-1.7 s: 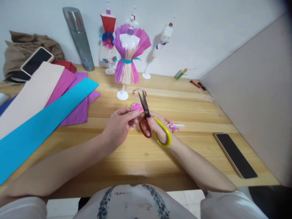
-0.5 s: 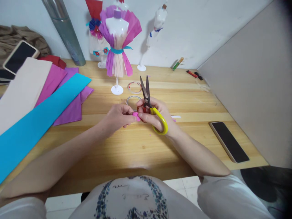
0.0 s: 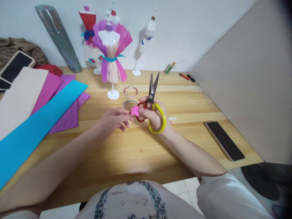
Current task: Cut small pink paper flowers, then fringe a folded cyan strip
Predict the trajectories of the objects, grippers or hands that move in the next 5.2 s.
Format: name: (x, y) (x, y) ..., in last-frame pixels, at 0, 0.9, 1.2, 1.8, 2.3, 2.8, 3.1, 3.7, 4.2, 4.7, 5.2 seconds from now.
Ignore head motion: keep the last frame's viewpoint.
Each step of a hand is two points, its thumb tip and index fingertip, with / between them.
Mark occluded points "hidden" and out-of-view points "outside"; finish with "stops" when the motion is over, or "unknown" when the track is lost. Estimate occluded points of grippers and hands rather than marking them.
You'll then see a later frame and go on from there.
scissors with red and yellow handles: (152, 106) (134, 129) (130, 139) stops
small pink paper flower: (135, 111) (129, 111) (131, 117) (131, 121) (132, 124) (131, 123) (131, 122) (133, 113) stops
left hand: (133, 119)/(133, 119) (130, 114)/(125, 116) (131, 120)/(127, 123) (133, 125)/(128, 128) (134, 129)/(129, 130) (132, 127)/(128, 129) (132, 125)/(127, 126) (135, 122)/(132, 120) (137, 117)/(132, 114) (135, 116)/(131, 119) (130, 108)/(130, 114)
right hand: (137, 109)/(141, 101) (122, 132)/(128, 128) (131, 140)/(123, 133) (132, 122)/(129, 116) (131, 123)/(128, 121) (133, 122)/(130, 119) (128, 123)/(132, 122) (133, 111)/(138, 114) stops

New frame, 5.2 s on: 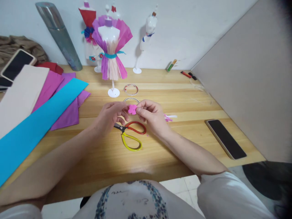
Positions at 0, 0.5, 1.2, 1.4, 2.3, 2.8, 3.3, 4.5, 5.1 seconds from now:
scissors with red and yellow handles: (129, 133) (129, 133) (133, 123) (137, 113) (134, 118) (133, 118) (134, 117) (133, 120) (133, 120)
small pink paper flower: (133, 109) (129, 109) (126, 106) (122, 106) (120, 108) (119, 108) (119, 108) (120, 110) (120, 111)
left hand: (130, 105)/(130, 111) (132, 110)/(129, 114) (129, 107)/(124, 111) (126, 106)/(121, 109) (123, 109)/(119, 109) stops
right hand: (134, 108)/(137, 111) (131, 109)/(133, 114) (125, 128)/(121, 118) (143, 118)/(129, 111) (134, 127)/(125, 120) (131, 128)/(125, 123) (131, 129)/(124, 120) (129, 130)/(125, 123) (126, 131)/(129, 125)

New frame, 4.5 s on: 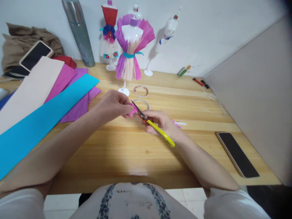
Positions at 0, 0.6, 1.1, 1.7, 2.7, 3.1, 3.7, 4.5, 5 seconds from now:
scissors with red and yellow handles: (149, 122) (147, 122) (147, 121) (148, 119) (153, 116) (137, 135) (139, 133) stops
small pink paper flower: (133, 110) (132, 111) (132, 110) (133, 108) (136, 105) (139, 106) (144, 112) stops
left hand: (135, 111)/(133, 112) (134, 109)/(132, 111) (134, 109)/(131, 111) (135, 109)/(133, 110) (140, 105)/(137, 108) (143, 106)/(139, 109) (148, 114)/(143, 116) (148, 115)/(144, 119) (146, 113)/(143, 117)
right hand: (142, 132)/(135, 124) (138, 132)/(138, 126) (138, 131)/(139, 126) (139, 130)/(134, 122) (153, 118)/(140, 115) (138, 137)/(131, 123) (145, 115)/(143, 109) (149, 111)/(144, 110) (148, 113)/(143, 110)

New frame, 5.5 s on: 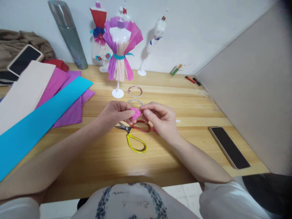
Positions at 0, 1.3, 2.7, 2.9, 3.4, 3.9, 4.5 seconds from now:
right hand: (141, 111)/(138, 112) (138, 113)/(136, 113) (135, 114)/(141, 117) (135, 113)/(141, 115) (138, 112)/(137, 113) (139, 110)/(142, 113) (143, 107)/(138, 110)

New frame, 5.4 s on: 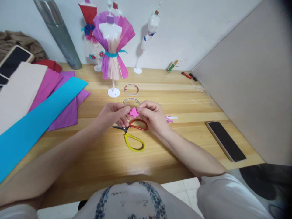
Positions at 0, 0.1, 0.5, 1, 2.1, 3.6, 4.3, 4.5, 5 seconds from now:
scissors with red and yellow handles: (131, 133) (131, 133) (131, 133) (129, 134) (139, 118) (136, 119) (135, 119) stops
small pink paper flower: (134, 113) (134, 112) (133, 115) (126, 106) (123, 98) (124, 101) stops
left hand: (135, 107)/(131, 116) (135, 109)/(131, 118) (134, 117)/(129, 120) (128, 106)/(123, 111) (127, 98)/(122, 105) (127, 100)/(126, 107) (125, 98)/(122, 109) stops
right hand: (136, 108)/(139, 112) (136, 109)/(139, 112) (132, 112)/(136, 116) (133, 137)/(121, 123) (137, 123)/(130, 114) (125, 125)/(128, 118) (122, 125)/(125, 118) stops

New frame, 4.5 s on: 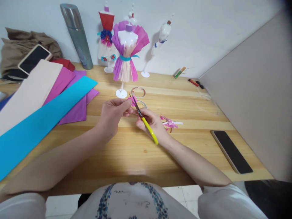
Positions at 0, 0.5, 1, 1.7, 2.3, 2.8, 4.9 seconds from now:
left hand: (135, 100)/(132, 108) (134, 99)/(131, 108) (134, 98)/(131, 107) (133, 99)/(132, 107) (134, 100)/(130, 106) (131, 95)/(130, 106) (124, 101)/(122, 104)

